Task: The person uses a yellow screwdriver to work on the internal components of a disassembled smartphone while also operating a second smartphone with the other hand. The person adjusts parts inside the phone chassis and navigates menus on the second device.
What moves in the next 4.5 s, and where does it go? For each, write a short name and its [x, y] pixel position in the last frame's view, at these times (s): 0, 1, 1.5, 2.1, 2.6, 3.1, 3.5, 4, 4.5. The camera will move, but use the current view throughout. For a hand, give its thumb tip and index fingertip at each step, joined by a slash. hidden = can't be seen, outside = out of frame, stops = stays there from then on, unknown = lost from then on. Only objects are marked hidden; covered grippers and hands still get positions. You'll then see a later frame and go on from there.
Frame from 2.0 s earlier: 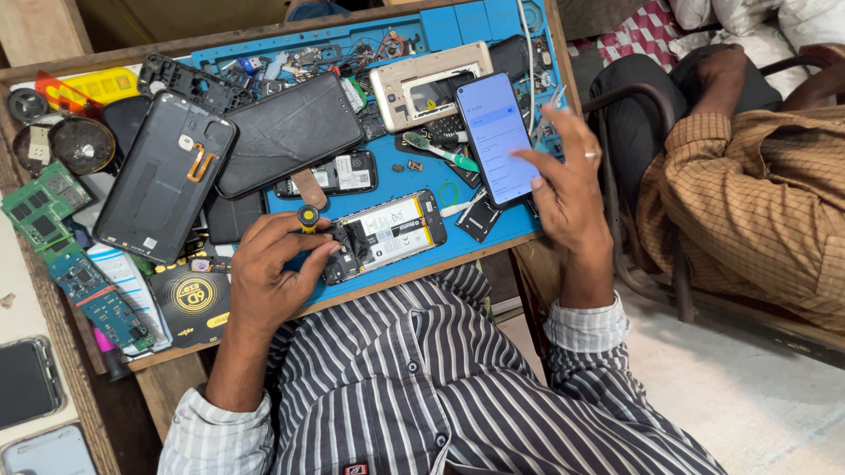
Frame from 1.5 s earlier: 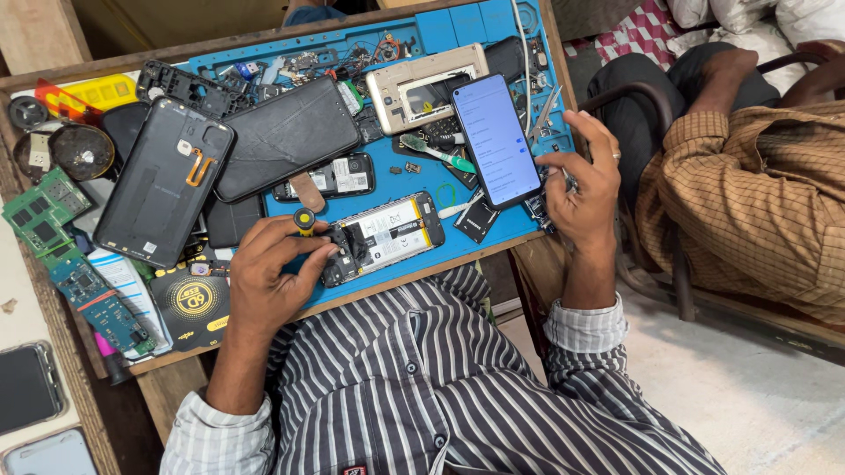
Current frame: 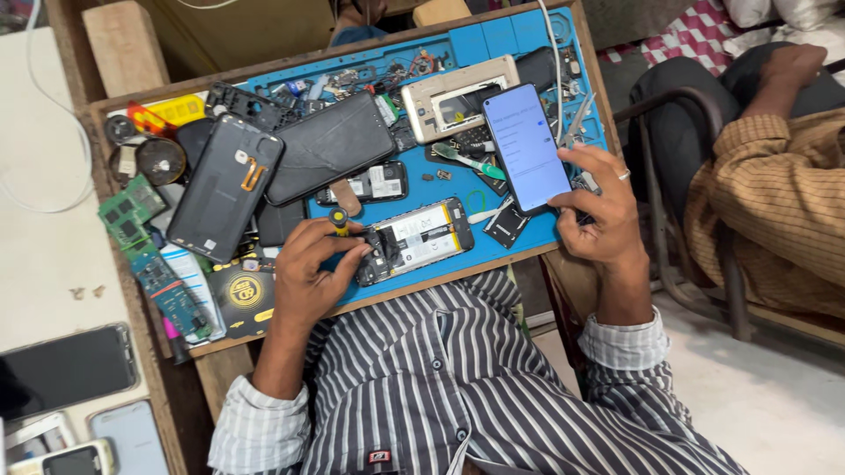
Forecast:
yellow and black screwdriver: [341, 223] [322, 218] [322, 225] [344, 225] [340, 227] [347, 225] [343, 222] stops
right hand: [567, 211]/[555, 200] [565, 193]/[557, 183] [536, 212]/[555, 157] [525, 220]/[548, 154] [518, 196]/[535, 119] [480, 206]/[489, 114] [551, 177]/[554, 123] [578, 186]/[558, 147] [627, 191]/[567, 143]

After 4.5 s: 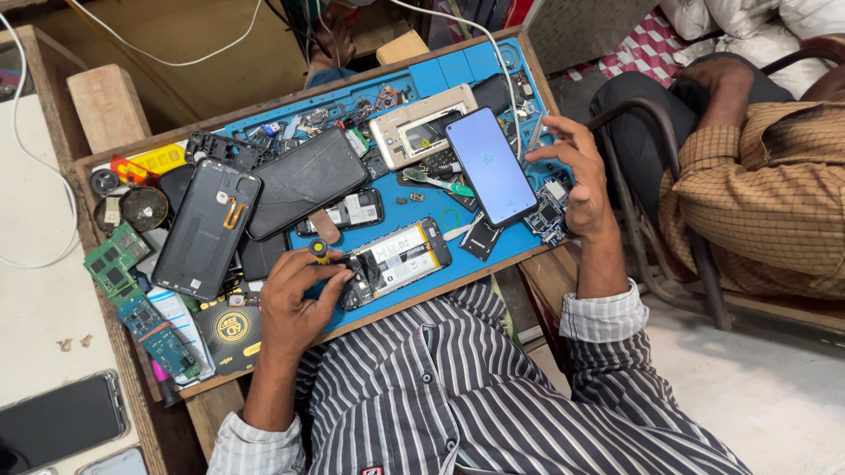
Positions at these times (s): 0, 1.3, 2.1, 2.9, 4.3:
right hand: [589, 194]/[533, 156] [558, 224]/[518, 181] [545, 228]/[508, 162] [525, 228]/[500, 175] [529, 246]/[507, 191]

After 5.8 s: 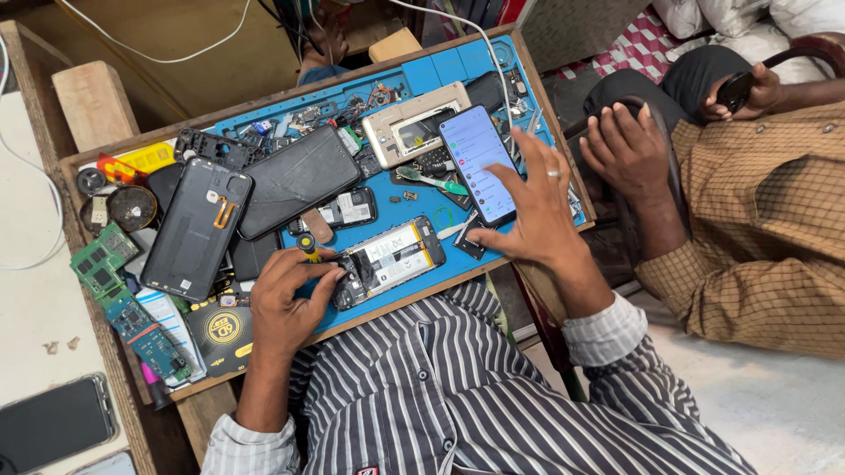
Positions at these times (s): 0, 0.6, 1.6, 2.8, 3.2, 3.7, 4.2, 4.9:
yellow and black screwdriver: [310, 247] [310, 249] [296, 251] [348, 213] [442, 184] [422, 212] [420, 197] [420, 191]
black smartphone with lit screen: [483, 165] [480, 162] [651, 126] hidden hidden hidden hidden hidden
left hand: [339, 271]/[332, 263] [339, 271]/[332, 265] [330, 269]/[324, 262] [366, 251]/[352, 242] [366, 245]/[350, 237] [370, 248]/[351, 241] [373, 251]/[354, 241] [366, 244]/[356, 238]
right hand: [468, 233]/[492, 166] [470, 209]/[509, 136] [624, 163]/[693, 106] [341, 228]/[333, 198] [434, 189]/[478, 153] [408, 219]/[456, 192] [413, 201]/[452, 173] [414, 193]/[452, 166]

